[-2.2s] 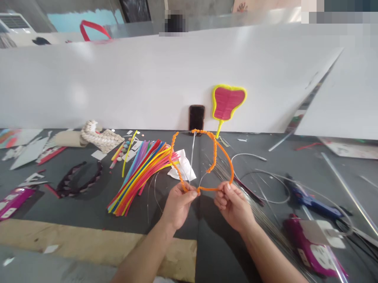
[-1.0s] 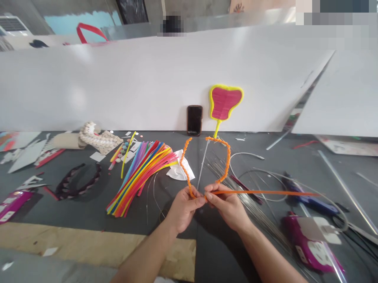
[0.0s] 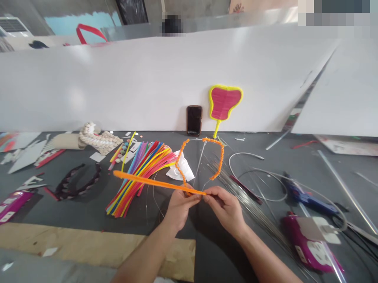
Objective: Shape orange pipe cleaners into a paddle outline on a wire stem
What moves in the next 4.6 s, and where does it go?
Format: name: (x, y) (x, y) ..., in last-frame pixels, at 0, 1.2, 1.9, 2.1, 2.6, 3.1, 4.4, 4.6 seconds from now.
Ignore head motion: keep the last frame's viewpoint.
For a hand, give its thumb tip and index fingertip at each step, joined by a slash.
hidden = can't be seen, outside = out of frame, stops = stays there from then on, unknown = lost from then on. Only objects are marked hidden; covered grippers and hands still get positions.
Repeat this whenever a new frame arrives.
wire paddle frame wrapped in orange pipe cleaners: (200, 167) (205, 168) (195, 164) (186, 159) (194, 164) (195, 164) (189, 158) (190, 161)
left hand: (203, 197)/(194, 193) (209, 203)/(200, 199) (200, 197)/(191, 193) (194, 191)/(187, 187) (200, 195)/(197, 188) (201, 197)/(198, 191) (207, 195)/(206, 189) (213, 195)/(210, 189)
right hand: (205, 196)/(203, 196) (208, 194)/(205, 192) (207, 196)/(209, 201) (209, 192)/(207, 194) (207, 195)/(200, 184) (206, 196)/(201, 197) (211, 193)/(198, 192) (216, 194)/(206, 181)

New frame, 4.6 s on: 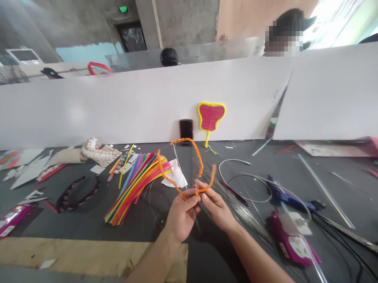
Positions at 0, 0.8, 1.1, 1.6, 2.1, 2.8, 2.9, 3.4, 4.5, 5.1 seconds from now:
wire paddle frame wrapped in orange pipe cleaners: (180, 167) (200, 172) (201, 172) (200, 172) (195, 174) (199, 176) (198, 175) (200, 176) (192, 172) (189, 172)
left hand: (199, 196)/(198, 191) (205, 198)/(204, 194) (204, 208)/(203, 192) (206, 205)/(200, 194) (203, 199)/(197, 198) (205, 200)/(204, 197) (204, 199)/(203, 196) (205, 202)/(203, 198) (195, 201)/(194, 196) (196, 200)/(196, 192)
right hand: (203, 195)/(195, 184) (206, 190)/(205, 188) (209, 186)/(208, 185) (207, 187)/(206, 186) (201, 193)/(210, 187) (203, 190)/(203, 188) (204, 188)/(204, 184) (219, 184)/(215, 179) (209, 183)/(207, 185) (203, 191)/(200, 190)

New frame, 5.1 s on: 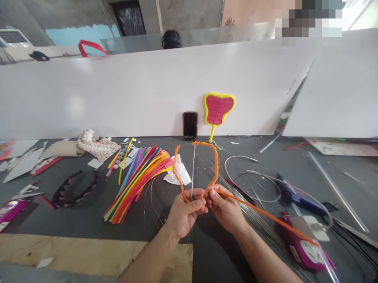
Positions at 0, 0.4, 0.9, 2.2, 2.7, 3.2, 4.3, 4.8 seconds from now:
wire paddle frame wrapped in orange pipe cleaners: (195, 170) (189, 168) (201, 173) (210, 176) (201, 173) (181, 167) (191, 171) (204, 175)
left hand: (203, 202)/(202, 192) (201, 196)/(197, 189) (208, 200)/(208, 195) (214, 207)/(212, 204) (205, 201)/(204, 198) (194, 189)/(191, 181) (200, 194)/(199, 187) (209, 201)/(209, 194)
right hand: (211, 192)/(207, 191) (208, 197)/(206, 196) (209, 195)/(206, 193) (211, 191)/(212, 177) (217, 189)/(214, 190) (218, 187)/(215, 187) (212, 187)/(210, 182) (212, 187)/(220, 178)

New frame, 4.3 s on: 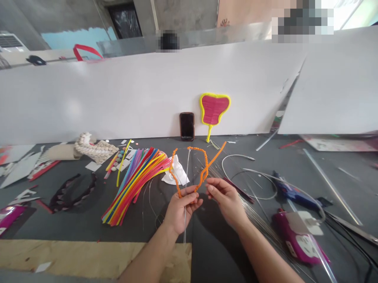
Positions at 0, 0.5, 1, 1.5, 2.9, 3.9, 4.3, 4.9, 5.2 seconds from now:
wire paddle frame wrapped in orange pipe cleaners: (188, 171) (201, 174) (200, 174) (179, 168) (194, 173) (182, 168) (203, 175) (192, 173) (204, 173)
left hand: (197, 194)/(196, 187) (206, 200)/(207, 193) (205, 201)/(204, 194) (191, 188)/(189, 182) (205, 199)/(204, 190) (193, 192)/(192, 183) (205, 199)/(207, 190) (198, 196)/(199, 187) (201, 196)/(205, 192)
right hand: (209, 186)/(207, 181) (209, 186)/(216, 177) (213, 185)/(214, 182) (209, 192)/(203, 196) (209, 188)/(208, 186) (211, 188)/(208, 184) (216, 184)/(211, 182) (209, 186)/(209, 179) (218, 180)/(215, 181)

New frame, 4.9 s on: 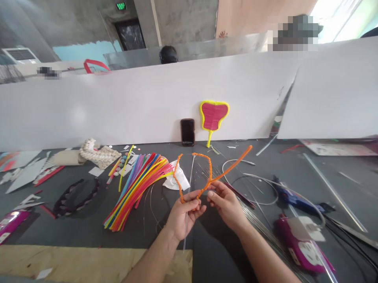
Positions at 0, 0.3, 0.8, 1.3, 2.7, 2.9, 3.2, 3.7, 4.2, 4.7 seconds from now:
wire paddle frame wrapped in orange pipe cleaners: (193, 178) (204, 177) (197, 167) (193, 168) (194, 177) (202, 172) (218, 164) (214, 167) (203, 189) (207, 189)
left hand: (199, 201)/(199, 191) (202, 200)/(206, 197) (201, 196)/(199, 195) (199, 194)/(200, 199) (180, 182)/(183, 176) (176, 183)/(173, 179) (202, 213)/(203, 214) (202, 190)/(204, 181) (183, 183)/(188, 181) (190, 187)/(195, 186)
right hand: (210, 191)/(209, 183) (218, 184)/(215, 185) (206, 196)/(203, 195) (203, 194)/(203, 201) (203, 191)/(204, 201) (209, 188)/(207, 195) (218, 183)/(214, 187) (209, 189)/(205, 194) (204, 190)/(202, 192) (216, 183)/(212, 187)

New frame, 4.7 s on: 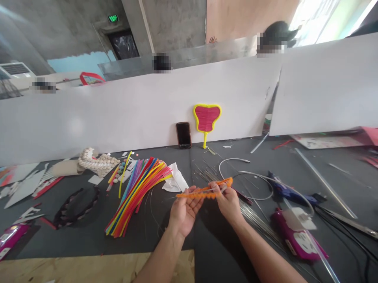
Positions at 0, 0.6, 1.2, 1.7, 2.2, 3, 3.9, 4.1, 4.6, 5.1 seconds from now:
wire paddle frame wrapped in orange pipe cleaners: (204, 189) (185, 166) (190, 171) (194, 176) (200, 179) (197, 176) (201, 177) (204, 173) (200, 166) (211, 173)
left hand: (188, 188)/(193, 187) (182, 183)/(181, 184) (185, 189)/(185, 189) (192, 194)/(193, 193) (198, 199)/(199, 199) (194, 195)/(194, 194) (185, 190)/(193, 192) (188, 191)/(192, 192) (184, 189)/(185, 191) (192, 192)/(194, 195)
right hand: (213, 183)/(209, 186) (215, 190)/(212, 186) (204, 197)/(198, 192) (203, 198)/(197, 195) (205, 193)/(206, 196) (201, 198)/(199, 191) (209, 191)/(205, 192) (211, 189)/(207, 191) (206, 190)/(207, 186) (204, 192)/(200, 193)

